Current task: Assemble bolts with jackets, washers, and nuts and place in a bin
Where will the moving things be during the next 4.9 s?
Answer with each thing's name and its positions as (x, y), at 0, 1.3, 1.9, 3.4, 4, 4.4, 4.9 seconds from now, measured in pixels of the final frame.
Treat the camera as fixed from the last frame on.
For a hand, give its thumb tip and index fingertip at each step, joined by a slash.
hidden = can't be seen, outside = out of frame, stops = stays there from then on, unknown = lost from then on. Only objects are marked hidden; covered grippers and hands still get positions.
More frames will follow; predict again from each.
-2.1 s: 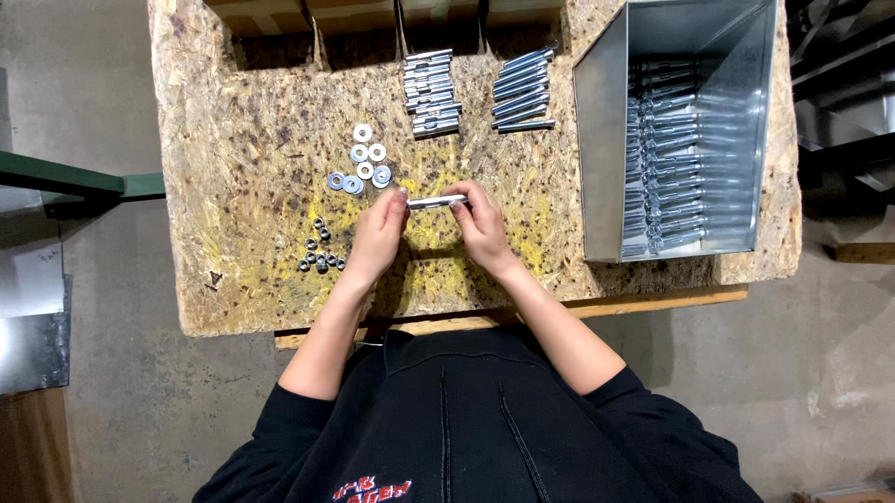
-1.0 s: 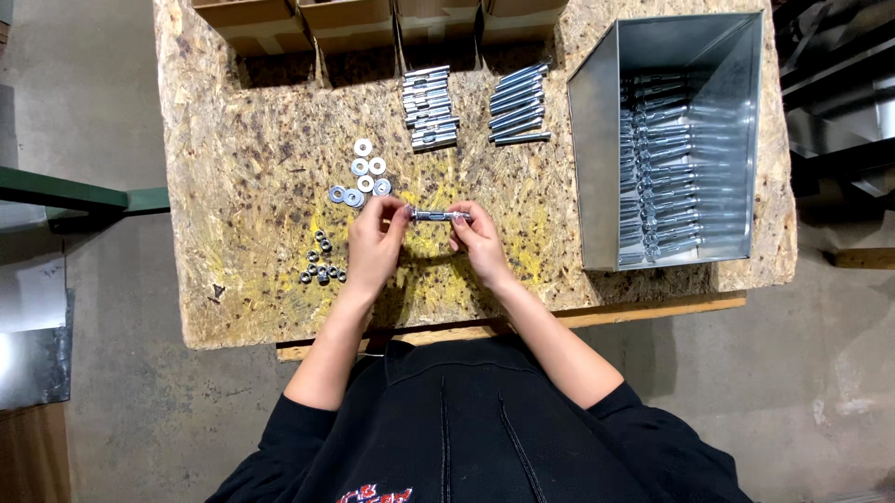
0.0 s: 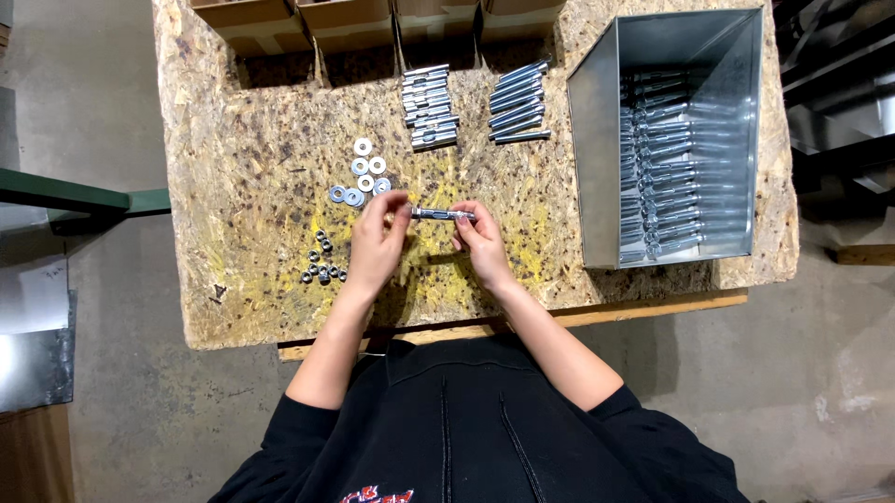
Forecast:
assembled bolt with jacket, washer and nut: (441, 214) (590, 227) (627, 182) hidden hidden hidden hidden
steel bolt: (523, 136) (523, 136) (523, 136) (523, 136) (523, 136) (515, 162) (495, 172)
left hand: (411, 211)/(415, 199) (579, 224)/(563, 232) (590, 214)/(590, 226) (536, 214)/(537, 225) (410, 222)/(412, 225) (412, 180)/(409, 160) (432, 166)/(418, 158)
right hand: (459, 219)/(452, 210) (596, 237)/(590, 218) (630, 194)/(629, 181) (687, 194)/(688, 192) (526, 182)/(531, 157) (522, 169)/(526, 160) (501, 188)/(498, 177)

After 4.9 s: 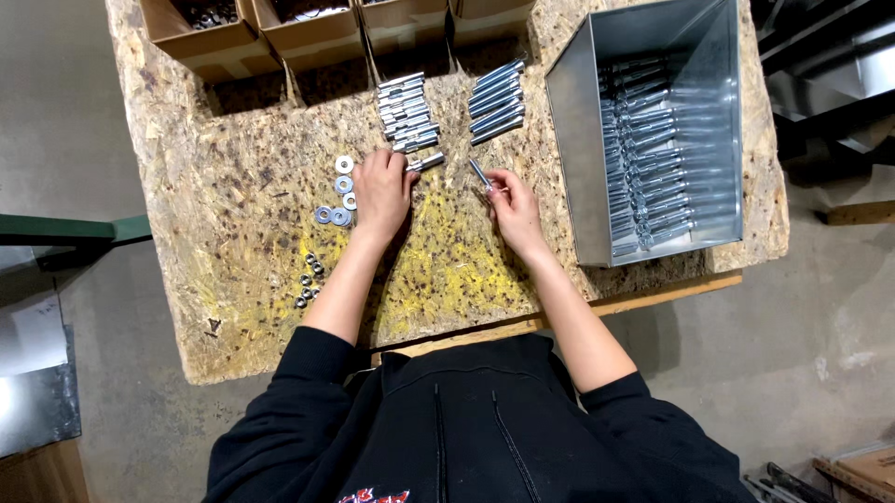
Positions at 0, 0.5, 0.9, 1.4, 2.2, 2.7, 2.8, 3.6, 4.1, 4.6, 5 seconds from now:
steel bolt: (482, 176) (442, 205) (430, 221) (431, 221) (415, 223) (414, 226) (416, 224) (409, 236) (415, 232) stops
metal bolt jacket: (425, 163) (410, 208) (416, 221) (420, 224) (409, 222) (409, 226) (411, 223) (405, 235) (411, 233) stops
flat steel washer: (367, 202) (367, 202) (367, 202) (370, 197) (388, 222) (387, 225) (391, 223) (389, 237) (393, 235) (389, 236) (397, 237)
small steel nut: (310, 258) (310, 258) (310, 258) (310, 258) (310, 258) (310, 258) (310, 258) (310, 255) (384, 237) (381, 236) (392, 239)
left hand: (417, 175)/(403, 168) (404, 217)/(395, 208) (407, 224)/(403, 216) (374, 211)/(358, 196) (392, 232)/(385, 223) (388, 230)/(382, 220) (390, 230)/(387, 223) (324, 255)/(311, 257) (388, 242)/(383, 235) (379, 240)/(383, 236) (393, 247)/(391, 236)
right hand: (490, 193)/(486, 181) (461, 206)/(451, 196) (432, 228)/(425, 220) (439, 219)/(428, 215) (437, 223)/(425, 214) (433, 228)/(420, 217) (433, 227)/(420, 216) (430, 234)/(418, 228) (437, 231)/(424, 223) stops

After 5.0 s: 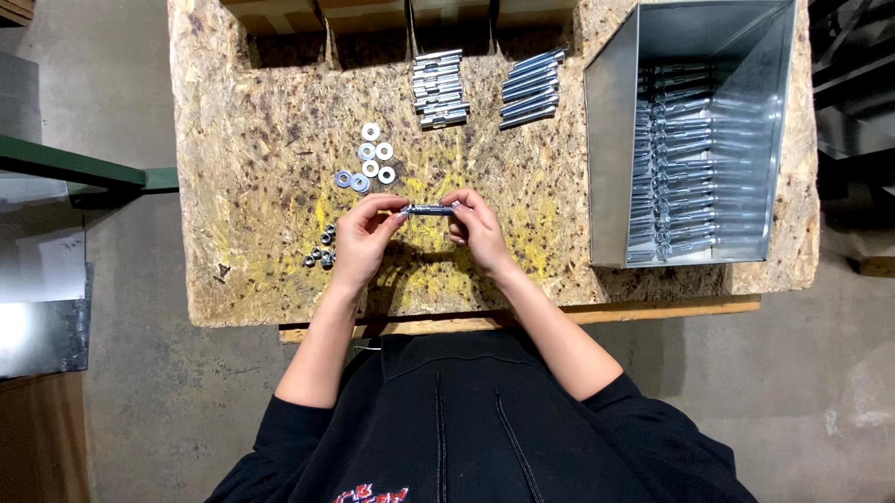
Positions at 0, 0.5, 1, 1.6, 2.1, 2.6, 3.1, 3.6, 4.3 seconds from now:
left hand: (406, 216)/(406, 205) (406, 215)/(400, 200) (411, 217)/(408, 201) (410, 215)/(410, 207) (413, 217)/(416, 209) (400, 208)/(406, 207) (409, 216)/(416, 201) (408, 205)/(415, 213) (409, 205)/(418, 226)

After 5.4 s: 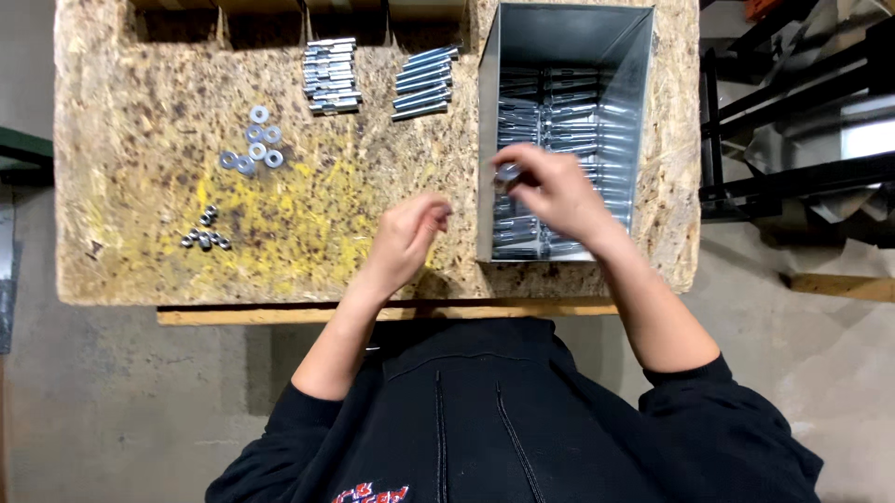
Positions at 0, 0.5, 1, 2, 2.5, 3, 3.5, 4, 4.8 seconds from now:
steel bolt: (512, 173) (524, 186) (506, 185) hidden hidden hidden hidden hidden hidden
flat steel washer: (506, 172) (520, 187) hidden hidden hidden hidden hidden hidden hidden
steel bolt: (420, 112) (420, 112) (420, 112) (420, 112) (420, 112) (414, 114) (417, 140) (368, 144) (321, 167)
metal bolt jacket: (334, 109) (334, 109) (334, 109) (334, 109) (334, 109) (334, 109) (337, 116) (317, 139) (279, 169)
left hand: (445, 214)/(451, 218) (430, 217)/(442, 228) (428, 221)/(440, 235) (388, 215)/(398, 227) (288, 205)/(294, 208) (279, 151)/(274, 133) (325, 129)/(310, 115) (300, 149)/(292, 139) (250, 170)/(252, 163)
right hand: (504, 199)/(488, 170) (530, 199)/(519, 183) (512, 202)/(500, 190) (551, 168)/(549, 160) (415, 168)/(410, 154) (417, 135)/(418, 106) (415, 147)/(422, 141) (368, 162)/(366, 141) (315, 168)/(310, 153)

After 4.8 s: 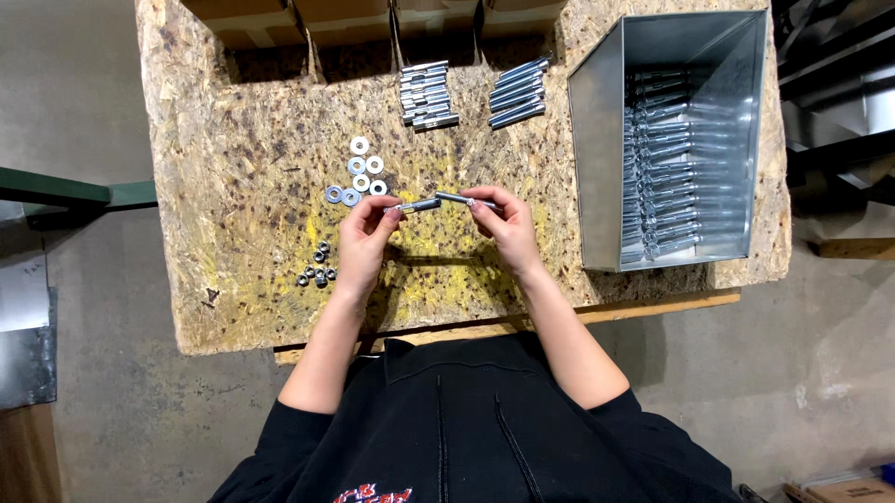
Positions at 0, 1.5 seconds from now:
steel bolt: (463, 200) (448, 213)
metal bolt jacket: (418, 205) (437, 211)
left hand: (398, 211)/(397, 202) (358, 203)/(347, 200)
right hand: (470, 203)/(462, 189) (453, 211)/(448, 204)

